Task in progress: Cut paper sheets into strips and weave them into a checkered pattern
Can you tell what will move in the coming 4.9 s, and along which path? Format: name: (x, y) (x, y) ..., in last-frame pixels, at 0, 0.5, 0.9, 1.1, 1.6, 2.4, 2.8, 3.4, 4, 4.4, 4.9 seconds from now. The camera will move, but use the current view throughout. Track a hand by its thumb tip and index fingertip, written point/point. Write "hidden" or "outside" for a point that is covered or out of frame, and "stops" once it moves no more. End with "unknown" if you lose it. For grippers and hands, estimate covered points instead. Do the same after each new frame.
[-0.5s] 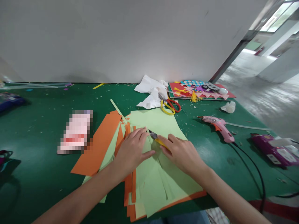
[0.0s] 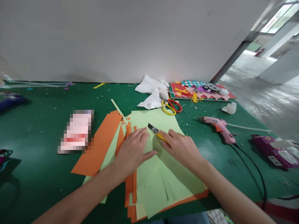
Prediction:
yellow utility knife: (162, 137) (169, 131) stops
light green paper strip: (120, 111) (120, 111) (120, 111) (120, 111) (120, 111) (119, 112) (120, 113) (128, 85) (149, 134) (149, 136) (147, 137)
left hand: (156, 152)/(150, 136) (150, 142)/(148, 133) (126, 122)/(130, 119) (125, 125)/(129, 120) (123, 128)/(128, 123) (126, 131)/(129, 128) (127, 130)/(129, 129) (121, 130)/(129, 125) (144, 151)/(149, 150) (148, 158)/(150, 159) (143, 153)/(144, 157)
right hand: (164, 140)/(160, 132) (163, 165)/(156, 155) (148, 171)/(142, 152) (141, 142)/(137, 133) (128, 136)/(132, 129) (117, 114)/(120, 111) (119, 111)/(122, 108) (128, 92)/(129, 94) (158, 139)/(153, 139) (158, 147)/(152, 147) (155, 148)/(149, 148)

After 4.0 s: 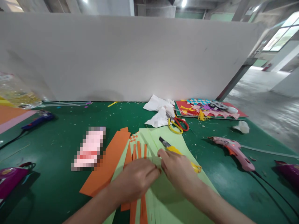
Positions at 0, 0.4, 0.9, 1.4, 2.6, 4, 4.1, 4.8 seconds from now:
light green paper strip: (157, 153) (157, 156) (155, 155) (154, 152) (153, 150) (149, 154) (149, 154) (149, 150)
left hand: (153, 173)/(158, 173) (156, 182)/(159, 183) (152, 175)/(152, 179) (155, 176)/(159, 178) (152, 167)/(158, 166) (167, 202)/(162, 210) unknown
right hand: (166, 160)/(161, 160) (166, 169)/(160, 168) (163, 170)/(157, 170) (164, 167)/(159, 165) (160, 160)/(160, 164) (163, 159)/(155, 147) (163, 159)/(155, 147) (163, 157)/(154, 145)

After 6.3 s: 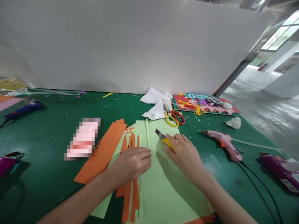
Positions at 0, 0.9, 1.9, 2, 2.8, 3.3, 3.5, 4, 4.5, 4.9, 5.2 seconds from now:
yellow utility knife: (169, 144) (177, 175) (176, 175) (176, 175) (172, 183) (172, 185) (172, 185) (171, 183) (170, 179) stops
left hand: (151, 164)/(151, 163) (150, 159)/(151, 156) (149, 160)/(151, 157) stops
right hand: (167, 145)/(166, 135) (183, 181)/(170, 170) (183, 182)/(170, 171) (183, 182)/(169, 170) (180, 191)/(168, 176) (177, 193)/(168, 178) (176, 193)/(167, 178) (176, 191)/(167, 176) (173, 184)/(166, 171) (176, 185)/(168, 173) (174, 183)/(167, 170)

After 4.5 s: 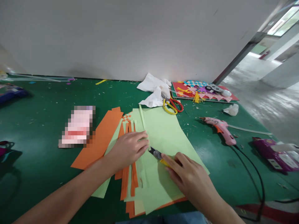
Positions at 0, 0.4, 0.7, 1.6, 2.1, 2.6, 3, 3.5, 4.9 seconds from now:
yellow utility knife: (167, 162) (167, 161) (166, 160) (168, 159) (168, 160) (167, 158) (166, 156) (166, 153) (165, 149)
right hand: (169, 167)/(162, 155) (172, 167)/(164, 157) (170, 165)/(163, 155) (173, 165)/(165, 155) (173, 167)/(165, 156) (170, 163)/(163, 153) (170, 162)/(163, 152) (169, 158)/(162, 149) (168, 153)/(161, 144)

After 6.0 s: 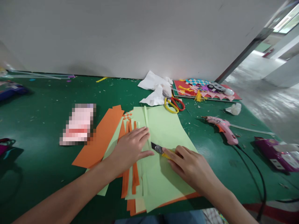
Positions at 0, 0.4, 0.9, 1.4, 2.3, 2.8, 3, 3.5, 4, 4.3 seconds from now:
yellow utility knife: (167, 154) (166, 151) (164, 146) (165, 152) (166, 151) (164, 148) (163, 146) (166, 152) stops
light green paper strip: (148, 128) (148, 129) (148, 129) (147, 134) (147, 136) (147, 137) (147, 137) (150, 140) stops
left hand: (155, 154)/(150, 135) (155, 153)/(150, 135) (155, 154)/(151, 135) (154, 153)/(150, 142) (152, 149)/(148, 142) (152, 149)/(147, 141) (152, 149)/(147, 141) (155, 152)/(151, 145) (155, 151)/(151, 137) (155, 149)/(151, 139)
right hand: (171, 159)/(164, 150) (170, 156)/(163, 146) (168, 150)/(162, 142) (168, 157)/(162, 147) (168, 157)/(162, 147) (167, 153)/(161, 143) (166, 151)/(160, 142) (169, 156)/(163, 147) stops

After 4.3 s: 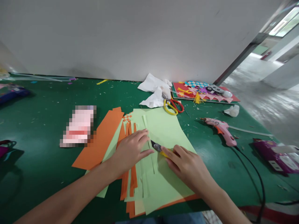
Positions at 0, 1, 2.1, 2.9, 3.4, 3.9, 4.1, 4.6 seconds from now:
yellow utility knife: (165, 152) (163, 146) (165, 152) (163, 146) (163, 152) (163, 149) (163, 147) (162, 142)
light green paper strip: (149, 142) (149, 143) (151, 150) (151, 151) (152, 159) stops
right hand: (169, 157)/(163, 148) (166, 149)/(160, 141) (168, 156)/(161, 147) (165, 150)/(160, 142) (167, 156)/(161, 146) (168, 153)/(161, 144) (166, 151)/(160, 142) (164, 145)/(159, 138)

